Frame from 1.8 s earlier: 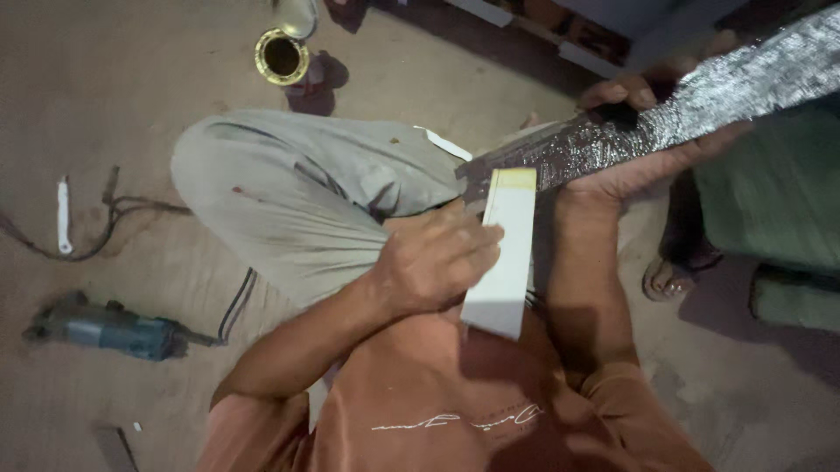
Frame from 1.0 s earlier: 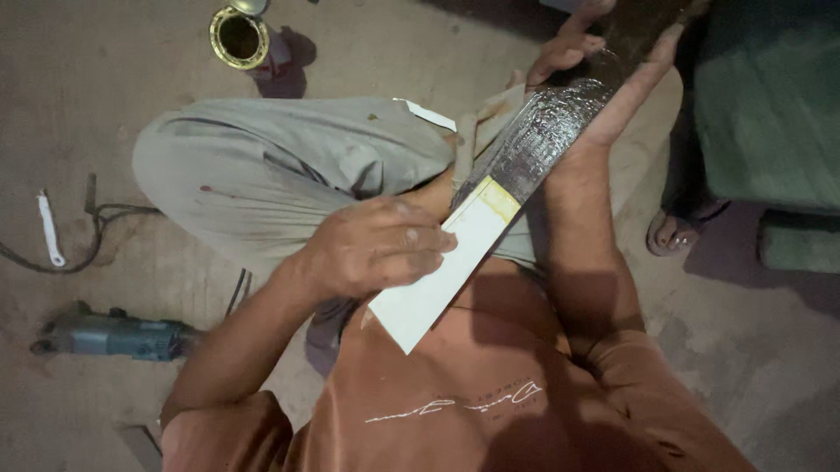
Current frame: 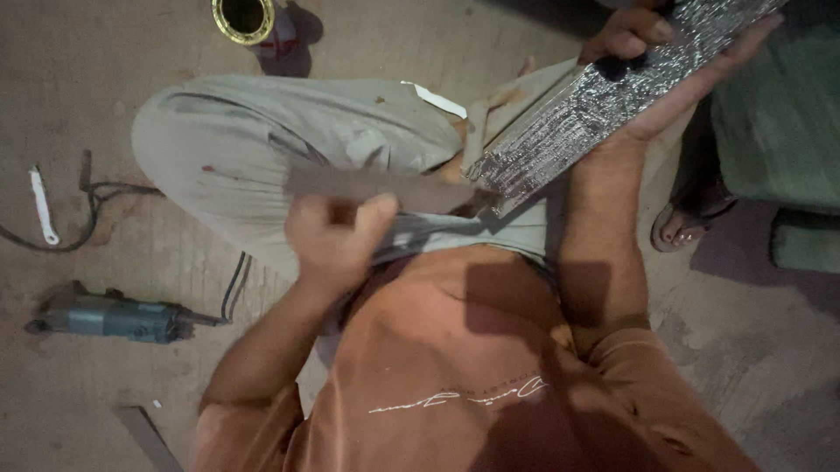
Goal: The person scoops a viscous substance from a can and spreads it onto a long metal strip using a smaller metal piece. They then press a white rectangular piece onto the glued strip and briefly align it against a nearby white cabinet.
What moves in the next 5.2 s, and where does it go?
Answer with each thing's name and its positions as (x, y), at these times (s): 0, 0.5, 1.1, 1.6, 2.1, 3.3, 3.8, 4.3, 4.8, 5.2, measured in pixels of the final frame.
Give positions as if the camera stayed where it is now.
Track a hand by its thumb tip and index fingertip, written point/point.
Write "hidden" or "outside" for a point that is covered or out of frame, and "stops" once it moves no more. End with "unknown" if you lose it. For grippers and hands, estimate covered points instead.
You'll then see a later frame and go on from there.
long laminate strip, brown on one side and white on the other: (619, 92) (607, 104) (612, 103) (619, 108) (620, 106) (623, 103) (627, 95) (635, 90) (662, 72) (638, 84)
short laminate spreader piece: (387, 194) (417, 161) (415, 168) (427, 166) (417, 167) (440, 134) (424, 120) (342, 34) outside (245, 9)
left hand: (406, 215)/(393, 212) (407, 168)/(388, 162) (400, 173)/(383, 170) (410, 178)/(397, 173) (408, 174)/(392, 170) (429, 147)/(416, 142) (432, 153)/(419, 150) unknown
right hand: (773, 29)/(697, 0) (757, 35)/(685, 25) (757, 36)/(695, 16) (756, 52)/(688, 15) (760, 58)/(693, 15) (732, 82)/(673, 20) (725, 75)/(661, 23) (749, 85)/(706, 13) (760, 74)/(695, 9) (757, 66)/(689, 12)

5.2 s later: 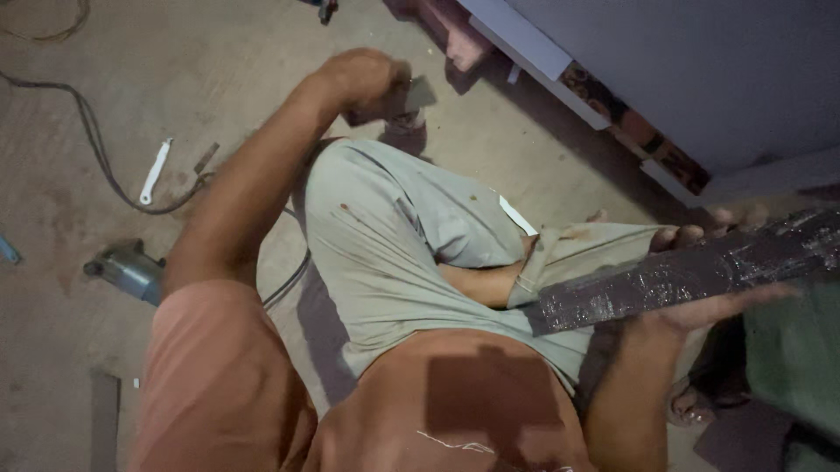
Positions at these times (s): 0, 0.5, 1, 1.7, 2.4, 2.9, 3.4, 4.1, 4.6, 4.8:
long laminate strip, brown on one side and white on the other: (696, 271) (703, 273) (704, 274) (692, 269) (668, 251) (667, 251) (666, 252) (647, 241) (601, 219) (623, 218)
short laminate spreader piece: (396, 100) (391, 106) (412, 109) (403, 103) hidden hidden hidden (375, 70) stops
left hand: (388, 95)/(396, 88) (407, 95)/(411, 93) (387, 135)/(421, 81) (399, 123)/(416, 89) (401, 106)/(413, 75) unknown
right hand: (799, 296)/(751, 236) (808, 297)/(758, 234) (801, 297)/(754, 226) (779, 285)/(741, 206) (721, 271)/(664, 205) (715, 301)/(682, 228) (692, 311)/(658, 230) (729, 261)/(699, 190) (701, 229)/(673, 171) (709, 243)/(684, 181)

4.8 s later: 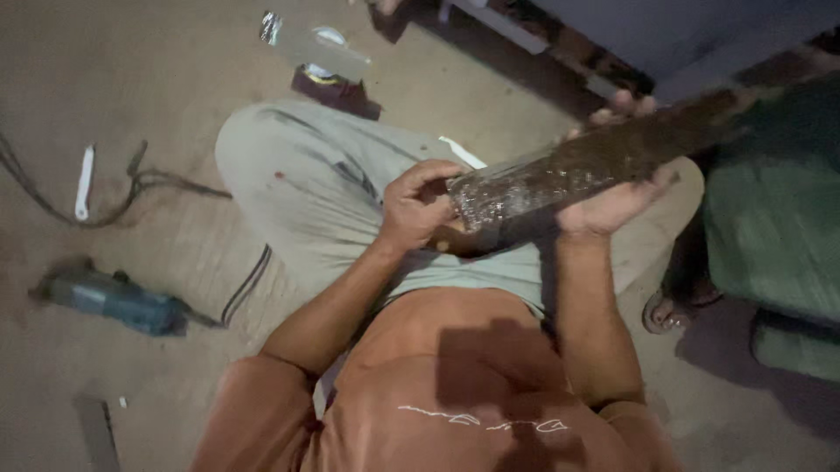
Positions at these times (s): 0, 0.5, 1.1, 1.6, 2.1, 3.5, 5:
long laminate strip, brown on one side and white on the other: (591, 160) (608, 166) (610, 174) (591, 189) (573, 213) (529, 55) (546, 110)
left hand: (455, 200)/(453, 173) (456, 201)/(451, 167) (455, 199)/(453, 180) (432, 206)/(424, 195) (448, 257)/(445, 248) (415, 19)/(395, 1) (517, 95)/(520, 85)
right hand: (673, 169)/(643, 112) (689, 180)/(672, 117) (689, 187)/(678, 131) (686, 193)/(668, 129) (666, 186)/(655, 122) (624, 111)/(654, 84) (558, 138)/(619, 64)

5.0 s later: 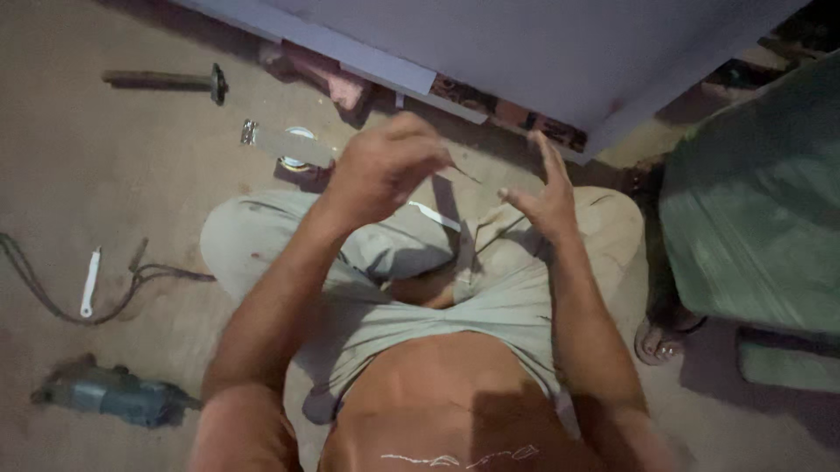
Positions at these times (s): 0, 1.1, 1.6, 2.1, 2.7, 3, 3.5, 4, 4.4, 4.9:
long laminate strip, brown on one side and white on the other: (462, 173) (502, 169) (472, 158) (446, 144) (442, 147) (448, 142) (461, 144) (477, 152) (466, 149) (486, 155)
left hand: (436, 165)/(436, 157) (452, 209)/(449, 138) (435, 183)/(424, 129) (420, 176)/(406, 126) (417, 177)/(406, 128) (420, 174)/(408, 126) (430, 177)/(421, 124) (434, 177)/(425, 128) (429, 179)/(416, 125) (438, 185)/(434, 133)
right hand: (499, 190)/(535, 124) (491, 204)/(526, 132) (495, 200)/(529, 96) (502, 181)/(510, 137) (808, 5)/outside (708, 54)/(730, 53) outside outside (515, 132)/(523, 111) (504, 162)/(514, 132)

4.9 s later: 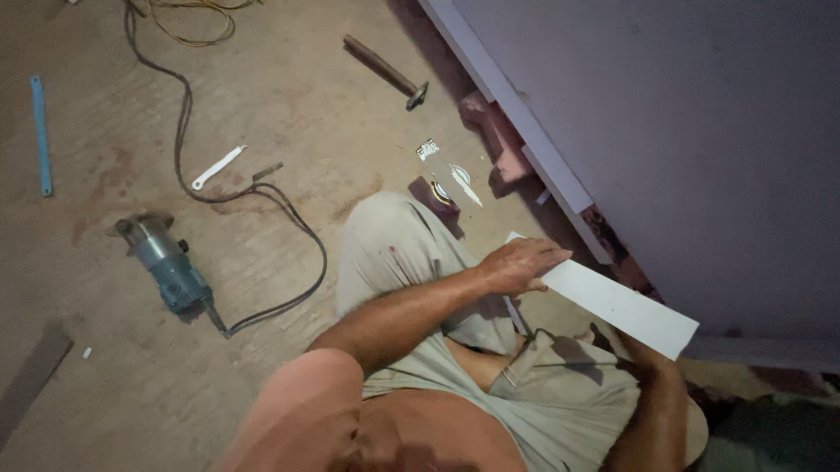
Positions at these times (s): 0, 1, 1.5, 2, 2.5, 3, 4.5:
long laminate strip, brown on one side and white on the other: (606, 299) (614, 292) (602, 281) (579, 284) (561, 277) (578, 279) (589, 290)
left hand: (547, 292)/(574, 253) (568, 286)/(586, 241) (551, 280)/(572, 239) (533, 284)/(559, 240) (519, 279)/(542, 240) (533, 278)/(558, 239) (540, 289)/(564, 248)
right hand: (606, 311)/(628, 292) (607, 307)/(622, 288) (576, 268)/(586, 251) (661, 312)/(677, 303) (738, 359)/(822, 395) (762, 353)/(832, 380) (766, 351)/(826, 376)

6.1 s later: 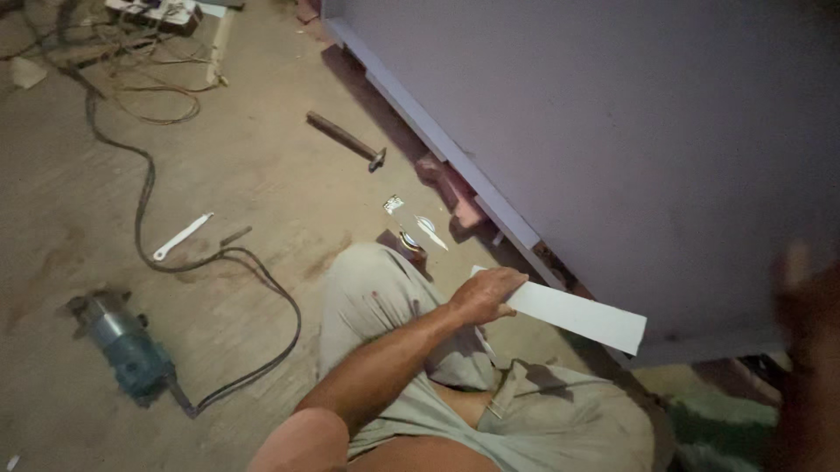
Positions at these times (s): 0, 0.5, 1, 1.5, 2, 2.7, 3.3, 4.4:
long laminate strip, brown on one side and white on the other: (562, 309) (557, 314) (556, 311) (550, 289) (520, 238) (561, 113) outside (747, 224)
left hand: (519, 317)/(531, 273) (514, 318)/(528, 274) (515, 313)/(518, 271) (514, 306)/(519, 262) (520, 285)/(509, 243) (612, 132)/(601, 92) (807, 158)/(791, 46) (775, 236)/(761, 222)
right hand: (766, 259)/(811, 227) (581, 325)/(590, 316) (617, 337)/(620, 321) (592, 346)/(598, 331) (588, 356)/(593, 340) (489, 339)/(495, 321) (492, 382)/(502, 367) (489, 408)/(500, 392)

